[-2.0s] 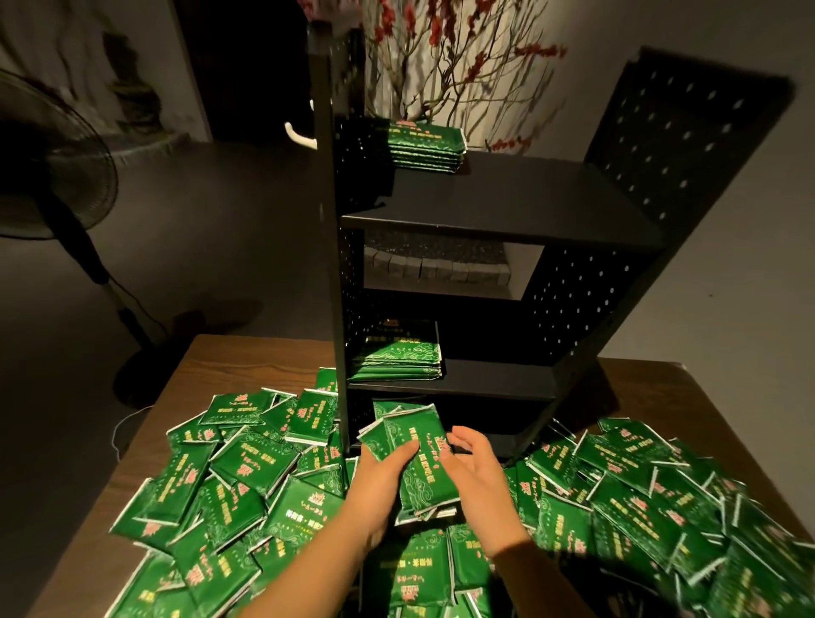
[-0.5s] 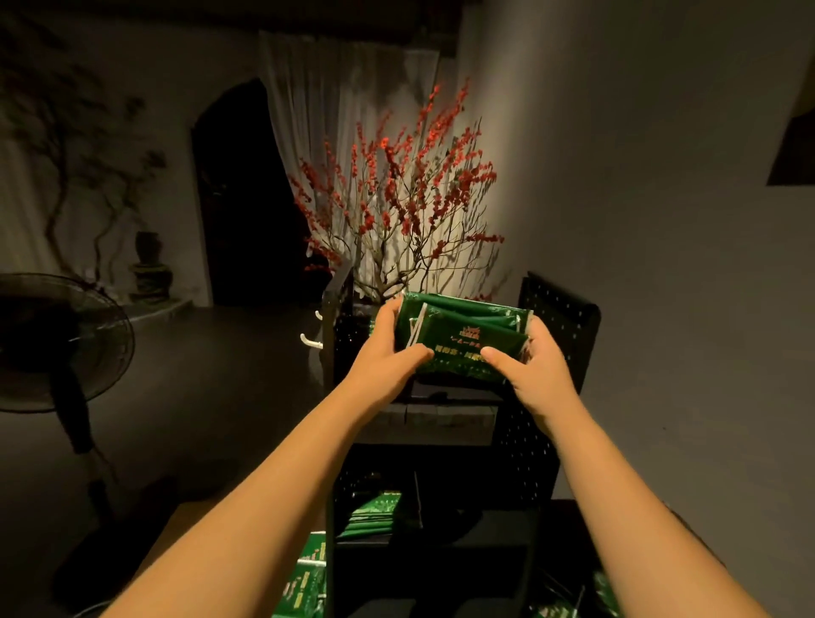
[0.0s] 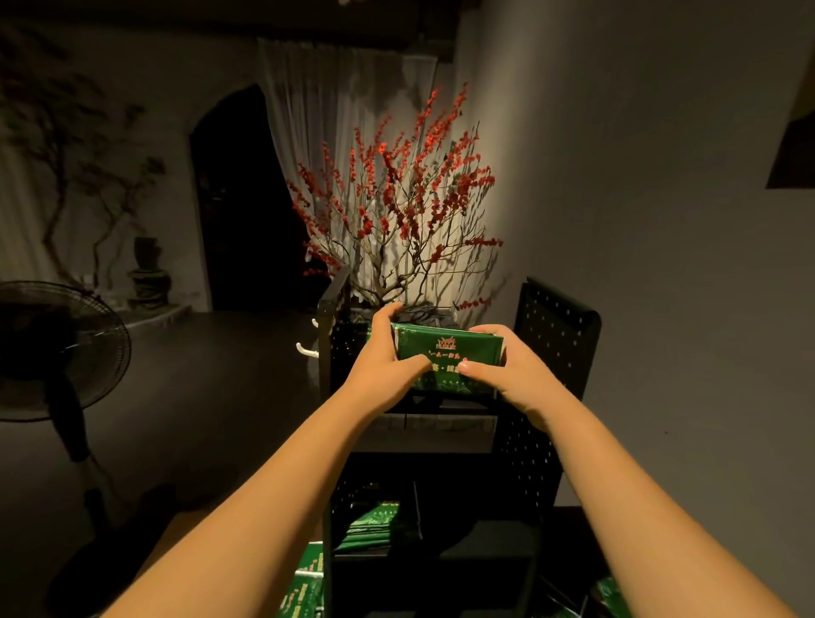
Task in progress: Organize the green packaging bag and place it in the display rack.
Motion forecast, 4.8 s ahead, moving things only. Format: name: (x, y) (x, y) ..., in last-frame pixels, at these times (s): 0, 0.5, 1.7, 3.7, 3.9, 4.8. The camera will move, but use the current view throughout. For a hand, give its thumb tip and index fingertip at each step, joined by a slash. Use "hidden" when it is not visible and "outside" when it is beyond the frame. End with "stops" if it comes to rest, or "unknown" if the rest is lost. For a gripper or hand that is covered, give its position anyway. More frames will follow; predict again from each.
stack of green packets: (447, 358) (440, 361) (434, 503) (375, 604) stops
left hand: (427, 357)/(402, 299) (417, 367)/(402, 302) (396, 522)/(403, 479) outside outside outside
right hand: (457, 366)/(469, 333) (460, 371)/(474, 329) (460, 505)/(452, 472) (404, 602)/(415, 617) (403, 608)/(413, 617) outside

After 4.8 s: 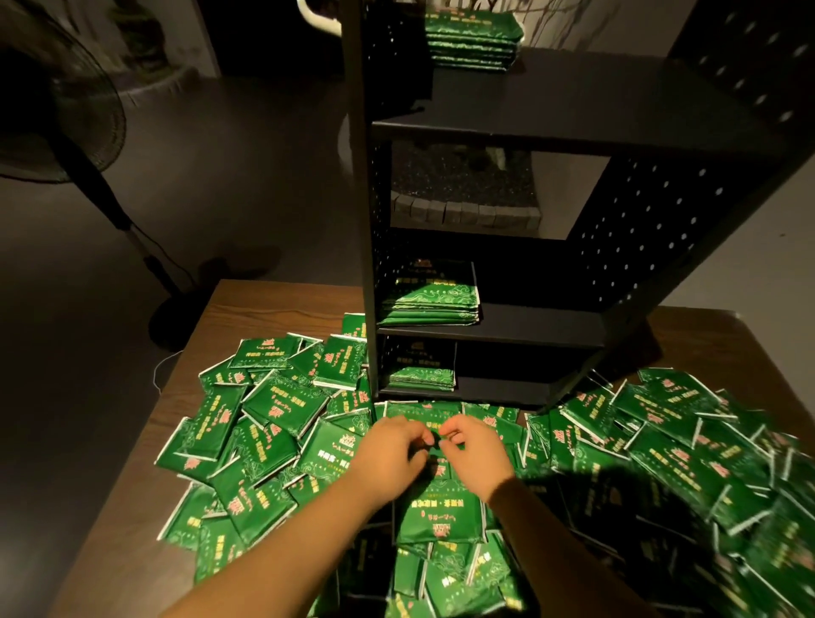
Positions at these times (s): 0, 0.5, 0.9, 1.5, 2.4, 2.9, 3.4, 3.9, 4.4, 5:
stack of green packets: hidden hidden hidden (450, 460) (432, 452) (460, 438) (498, 416) (549, 229) (630, 23) (554, 61)
left hand: (428, 449)/(433, 437) (430, 515)/(431, 439) (423, 515)/(432, 409) (422, 474)/(419, 426) (416, 458)/(374, 422) (451, 446)/(412, 414) (517, 415)/(484, 355) (563, 233)/(538, 189) (568, 28)/outside (525, 44)/outside
right hand: (444, 443)/(436, 434) (460, 532)/(471, 430) (504, 527)/(477, 421) (481, 491)/(489, 420) (501, 459)/(522, 434) (505, 400)/(484, 409) (506, 370)/(531, 337) (631, 267)/(602, 224) (668, 19)/outside (575, 51)/outside

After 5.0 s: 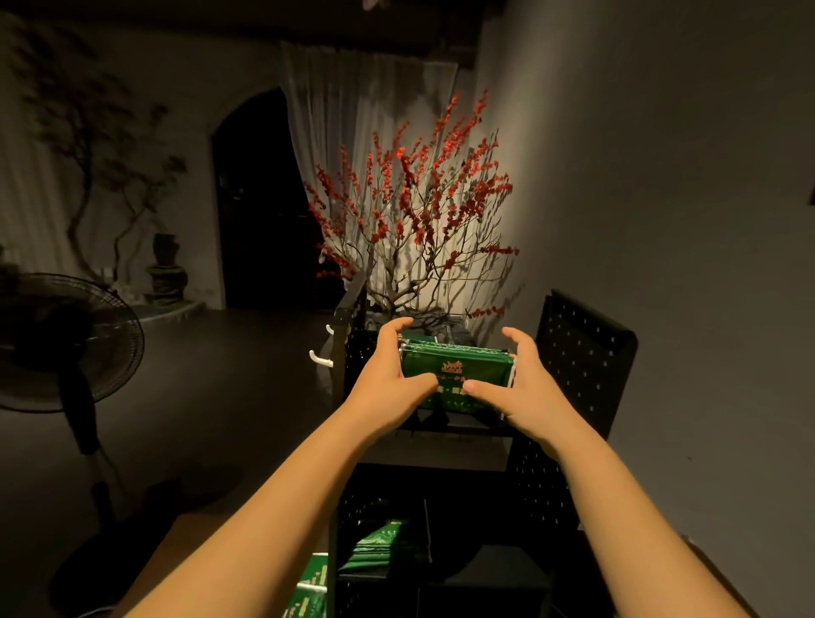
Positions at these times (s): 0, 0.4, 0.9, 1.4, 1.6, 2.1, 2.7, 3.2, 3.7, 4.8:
stack of green packets: (456, 375) (453, 374) (458, 342) (422, 324) (412, 325) (409, 330) (406, 329) (411, 334) stops
left hand: (434, 376)/(415, 315) (426, 370)/(414, 341) (413, 353)/(410, 344) (396, 364)/(396, 353) (399, 366)/(396, 355) (403, 362)/(393, 348) (400, 349)/(399, 342) (363, 481)/(369, 484) outside outside
right hand: (461, 381)/(497, 322) (461, 382)/(488, 338) (480, 347)/(472, 336) (440, 321)/(442, 326) (432, 320)/(432, 327) (423, 299)/(430, 312) (438, 332)/(434, 320) (366, 484)/(358, 479) outside outside

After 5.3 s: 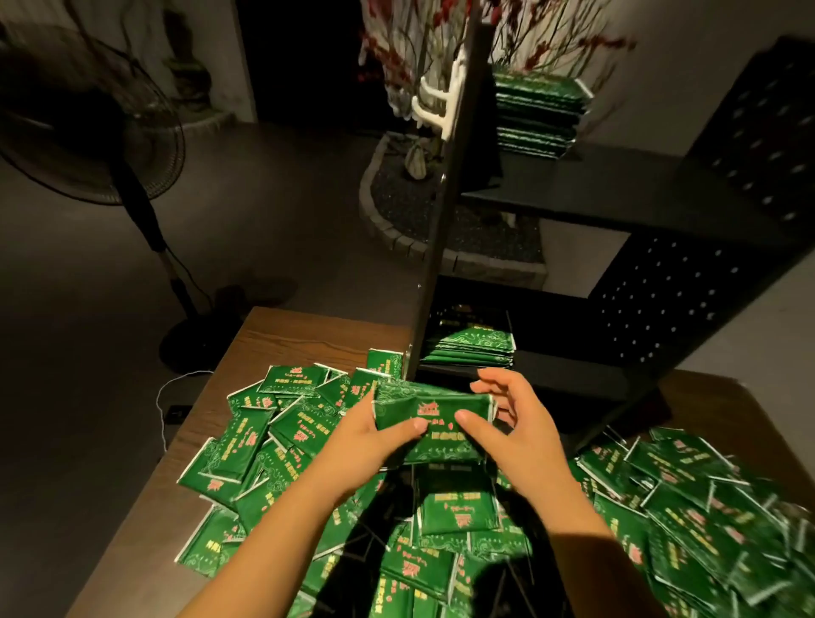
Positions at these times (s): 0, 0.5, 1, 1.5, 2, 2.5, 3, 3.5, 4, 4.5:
stack of green packets: (433, 422) (574, 283) (618, 145) (602, 148) (573, 27) (542, 62) stops
left hand: (426, 422)/(417, 413) (535, 292)/(529, 235) (605, 126)/(565, 37) (566, 140)/(544, 127) (537, 103)/(544, 89) (530, 113)/(525, 90) (536, 112)/(529, 77) (579, 100)/(599, 90) (486, 333)/(497, 334) (420, 544)/(412, 498)
right hand: (455, 411)/(472, 371) (597, 283)/(623, 259) (638, 139)/(673, 95) (651, 156)/(661, 120) (623, 35)/(632, 45) (576, 68)/(568, 74) outside/(550, 64) (597, 114)/(595, 90) (491, 342)/(492, 332) (464, 543)/(448, 469)

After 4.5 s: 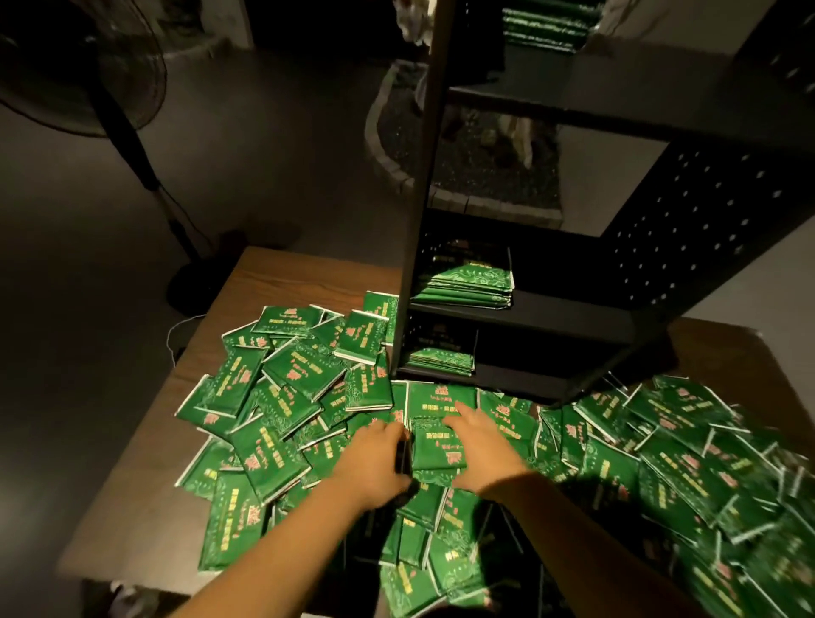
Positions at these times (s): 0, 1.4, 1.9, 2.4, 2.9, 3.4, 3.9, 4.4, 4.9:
stack of green packets: (437, 449) (432, 420) (420, 379) (529, 259) outside (622, 39) (623, 43) (547, 47) (550, 51)
left hand: (408, 479)/(402, 437) (428, 397)/(424, 395) (417, 374)/(435, 371) (477, 261)/(474, 201) outside (574, 28)/outside (626, 11)/outside (628, 89)/(590, 72) (571, 92)/(581, 88)
right hand: (452, 480)/(441, 411) (452, 405)/(442, 397) (441, 390)/(446, 372) (557, 267)/(582, 225) outside (666, 38)/outside (640, 47)/(672, 54) (603, 5)/(601, 48) (610, 69)/(600, 80)

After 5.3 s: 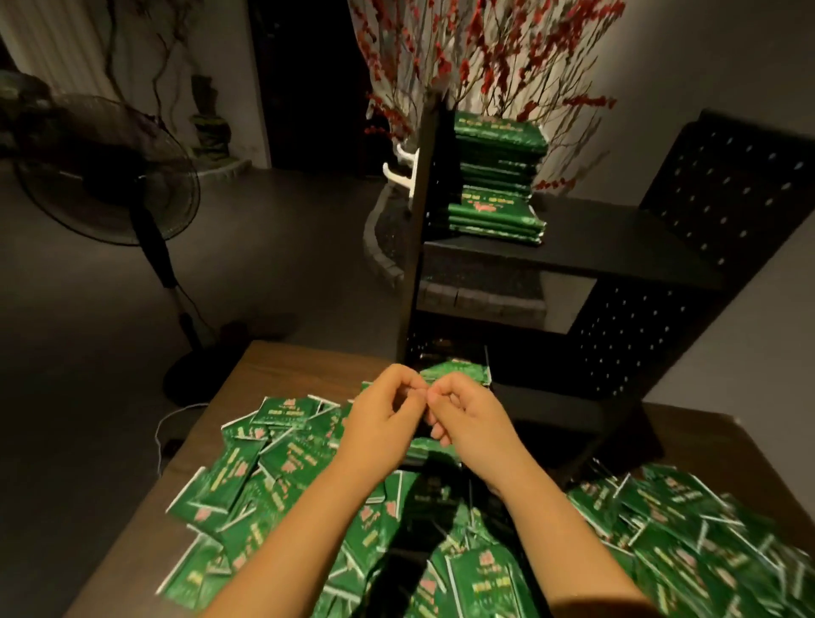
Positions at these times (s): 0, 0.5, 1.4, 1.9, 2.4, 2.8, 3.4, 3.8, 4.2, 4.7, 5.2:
stack of green packets: hidden hidden hidden (470, 522) (457, 516) (453, 514) (443, 514) (431, 522) (412, 475) (493, 366) (586, 201)
left hand: (421, 392)/(427, 395) (393, 570)/(401, 532) (398, 617)/(404, 524) (391, 539)/(383, 504) (396, 472)/(405, 472) (441, 523)/(436, 514) (443, 507)/(435, 489) (424, 466)/(401, 468) (413, 466)/(408, 459) (470, 373)/(443, 330) (550, 197)/(515, 140)
right hand: (429, 395)/(422, 406) (417, 554)/(411, 541) (458, 617)/(437, 547) (484, 522)/(463, 500) (483, 513)/(486, 487) (477, 499)/(457, 468) (463, 484)/(456, 472) (440, 495)/(445, 460) (444, 469)/(440, 457) (518, 378)/(519, 350) (605, 201)/(633, 161)

